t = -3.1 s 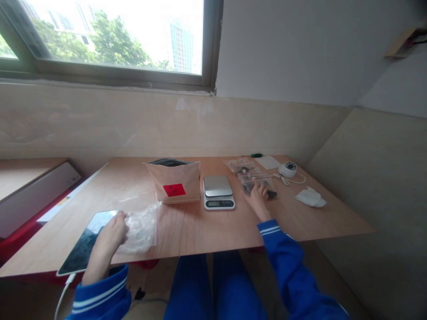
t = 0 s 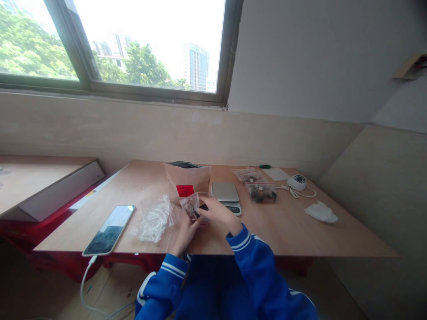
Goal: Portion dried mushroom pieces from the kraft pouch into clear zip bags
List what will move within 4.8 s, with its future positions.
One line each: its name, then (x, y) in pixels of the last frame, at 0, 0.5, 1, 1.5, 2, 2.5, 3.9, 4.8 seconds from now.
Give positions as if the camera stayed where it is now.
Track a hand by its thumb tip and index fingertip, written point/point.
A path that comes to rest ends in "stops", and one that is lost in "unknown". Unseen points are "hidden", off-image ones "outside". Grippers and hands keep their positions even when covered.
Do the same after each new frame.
clear zip bag: (191, 208) (195, 210) (195, 208) (197, 205) (197, 205) (198, 205) (198, 206) (199, 214)
right hand: (197, 208)/(189, 201) (194, 209)/(189, 204) (197, 211)/(195, 210) (207, 201)/(204, 194) (187, 160)/(183, 152) (190, 153)/(189, 145) (183, 162)/(186, 167) (199, 226)/(193, 222)

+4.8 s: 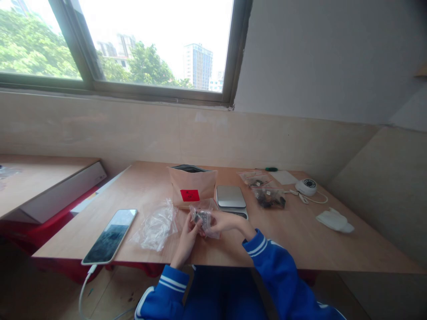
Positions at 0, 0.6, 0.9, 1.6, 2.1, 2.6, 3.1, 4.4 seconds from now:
left hand: (202, 219)/(200, 209) (197, 218)/(201, 213) (199, 219)/(201, 211) (199, 218)/(203, 214) (197, 217)/(200, 211) (198, 218)/(196, 218) (196, 217)/(197, 212) (197, 219)/(199, 215)
right hand: (204, 235)/(198, 231) (201, 222)/(200, 213) (200, 225)/(194, 211) (200, 229)/(198, 218) (205, 217)/(207, 213) (204, 237)/(197, 217) (205, 229)/(202, 216) (217, 202)/(220, 196)

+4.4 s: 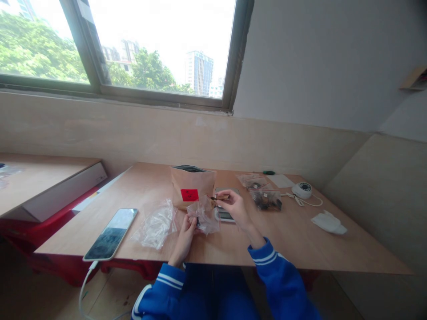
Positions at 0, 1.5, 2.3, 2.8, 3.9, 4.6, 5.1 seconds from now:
clear zip bag: (204, 217) (206, 222) (206, 219) (206, 219) (155, 229) (157, 226) (158, 215)
clear zip bag: (266, 200) (266, 200) (266, 200) (266, 200) (266, 200) (270, 202) (271, 211)
left hand: (196, 218)/(198, 215) (202, 222)/(200, 219) (201, 220)/(201, 219) (199, 219)/(199, 213) (150, 206)/(147, 215) (161, 215)/(162, 211) (172, 207)/(161, 203)
right hand: (216, 202)/(219, 196) (203, 220)/(200, 219) (200, 164)/(195, 160) (213, 209)/(213, 208) (250, 198)/(245, 193) (275, 195)/(273, 196) (278, 204)/(275, 205)

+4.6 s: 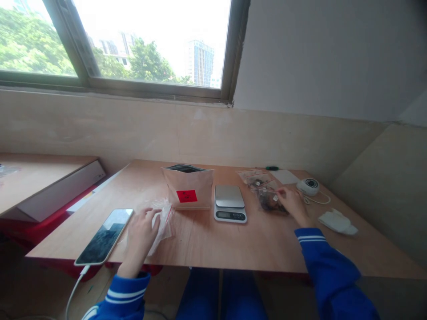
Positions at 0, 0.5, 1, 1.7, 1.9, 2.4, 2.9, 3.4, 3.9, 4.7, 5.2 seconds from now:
clear zip bag: (152, 228) (154, 214) stops
clear zip bag: (272, 201) (274, 213) (223, 228) (224, 226) (214, 222) (192, 220) (191, 221) (195, 218) (193, 218) stops
left hand: (156, 216)/(157, 210) (169, 206)/(158, 202) (186, 216)/(191, 220) (209, 240)/(210, 259) (200, 232)/(202, 226) (200, 226)/(199, 219) (198, 228)/(194, 217) (196, 226)/(196, 217) (195, 226)/(195, 218) (195, 225)/(194, 217) (197, 228)/(194, 218)
right hand: (278, 193)/(277, 193) (281, 205)/(278, 205) (227, 216)/(227, 220) (232, 198)/(233, 201) (223, 197)/(223, 198) (207, 215)/(200, 217) (203, 228)/(195, 222) (212, 208)/(207, 207) (192, 162)/(188, 164) (182, 166)/(179, 169) (207, 207)/(199, 210)

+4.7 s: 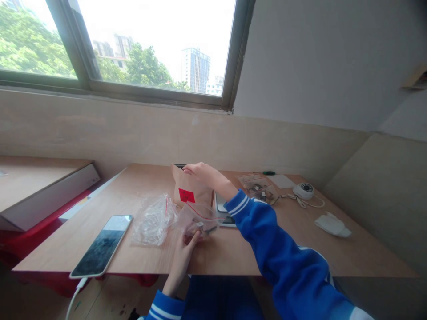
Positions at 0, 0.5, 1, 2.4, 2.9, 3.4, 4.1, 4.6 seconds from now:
clear zip bag: (198, 221) (199, 221) (199, 227) (197, 222) (197, 223) (196, 225) (194, 228) (165, 230)
right hand: (186, 171)/(184, 174) (212, 213)/(204, 216) unknown

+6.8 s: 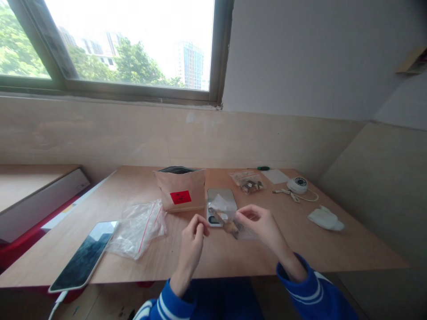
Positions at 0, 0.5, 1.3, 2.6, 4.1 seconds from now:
clear zip bag: (227, 216) (187, 238) (188, 232) (184, 237) (168, 229)
left hand: (202, 220)/(207, 226) (197, 228)/(198, 243) (195, 236)/(193, 223) (188, 231)/(191, 233) unknown
right hand: (235, 214)/(236, 216) (199, 223)/(201, 228) (204, 200)/(205, 198) (195, 232)/(188, 227) (194, 204)/(185, 208)

